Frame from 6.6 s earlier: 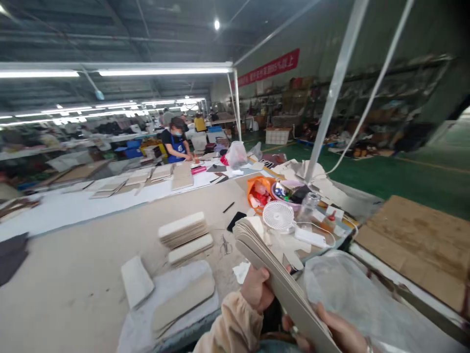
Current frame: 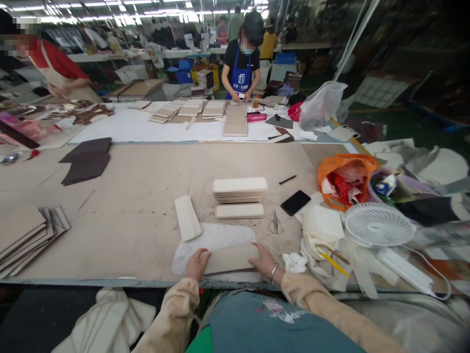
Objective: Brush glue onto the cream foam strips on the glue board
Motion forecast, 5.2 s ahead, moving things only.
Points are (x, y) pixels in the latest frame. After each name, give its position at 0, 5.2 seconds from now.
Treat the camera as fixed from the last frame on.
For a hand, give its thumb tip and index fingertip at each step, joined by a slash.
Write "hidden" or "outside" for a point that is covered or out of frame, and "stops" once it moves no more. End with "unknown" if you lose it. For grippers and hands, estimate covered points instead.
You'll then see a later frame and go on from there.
bunch of beige strips: (231, 258) (224, 247)
translucent plastic bag: (404, 329) outside
left hand: (209, 253)/(208, 252) outside
right hand: (252, 261)/(252, 245) outside

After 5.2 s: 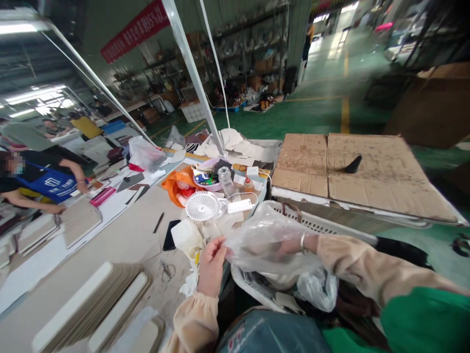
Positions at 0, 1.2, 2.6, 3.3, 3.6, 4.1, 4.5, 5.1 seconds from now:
translucent plastic bag: (264, 245) (279, 238) stops
left hand: (225, 246)/(225, 240) outside/(133, 320) outside unknown
right hand: (268, 247)/(272, 245) outside/(134, 324) outside outside outside (136, 347)/(137, 326) outside outside

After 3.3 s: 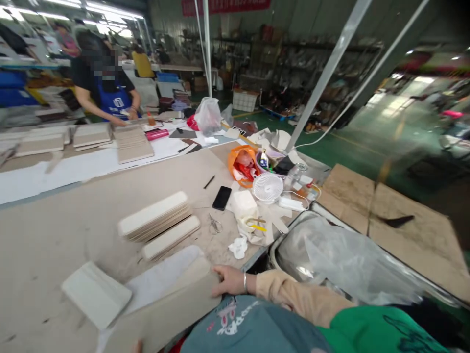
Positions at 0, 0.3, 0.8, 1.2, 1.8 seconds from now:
bunch of beige strips: (165, 314) (181, 307) (175, 293) (175, 294) (180, 291)
right hand: (212, 301)/(209, 280) (213, 290)/(208, 270) (205, 267)/(201, 251) (206, 290)/(186, 260) (206, 276)/(180, 265)

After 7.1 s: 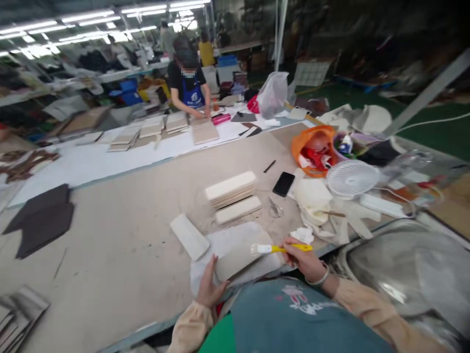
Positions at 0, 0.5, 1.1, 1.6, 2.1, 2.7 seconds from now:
yellow-handled glue brush: (281, 249) (232, 262) (239, 256) (271, 238) (266, 244) (238, 265)
right hand: (285, 244)/(282, 249) (230, 264)/(230, 267) (238, 256)/(238, 260) (269, 237)/(269, 241) (263, 244)/(263, 247) (236, 267)/(237, 270)

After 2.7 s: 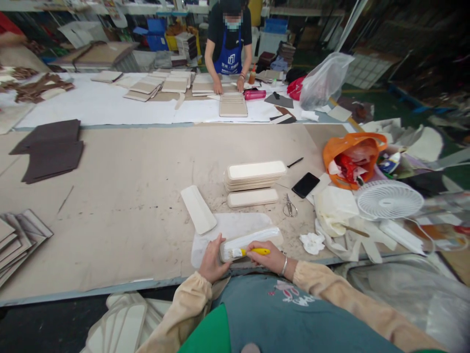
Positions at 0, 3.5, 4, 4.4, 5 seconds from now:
bunch of beige strips: (251, 244) (274, 253) (274, 253) hidden hidden
yellow-handled glue brush: (250, 252) (340, 245) (313, 241) (292, 230) (288, 229)
cream foam strip: hidden (309, 278) (274, 260) (255, 243) (253, 244)
left hand: (229, 262)/(221, 235) (296, 294)/(292, 280) (248, 268)/(239, 269) (230, 251)/(222, 251) (231, 250)/(220, 247)
right hand: (249, 254)/(248, 256) (340, 257)/(339, 251) (308, 248)/(310, 246) (285, 235)/(289, 234) (282, 233)/(285, 232)

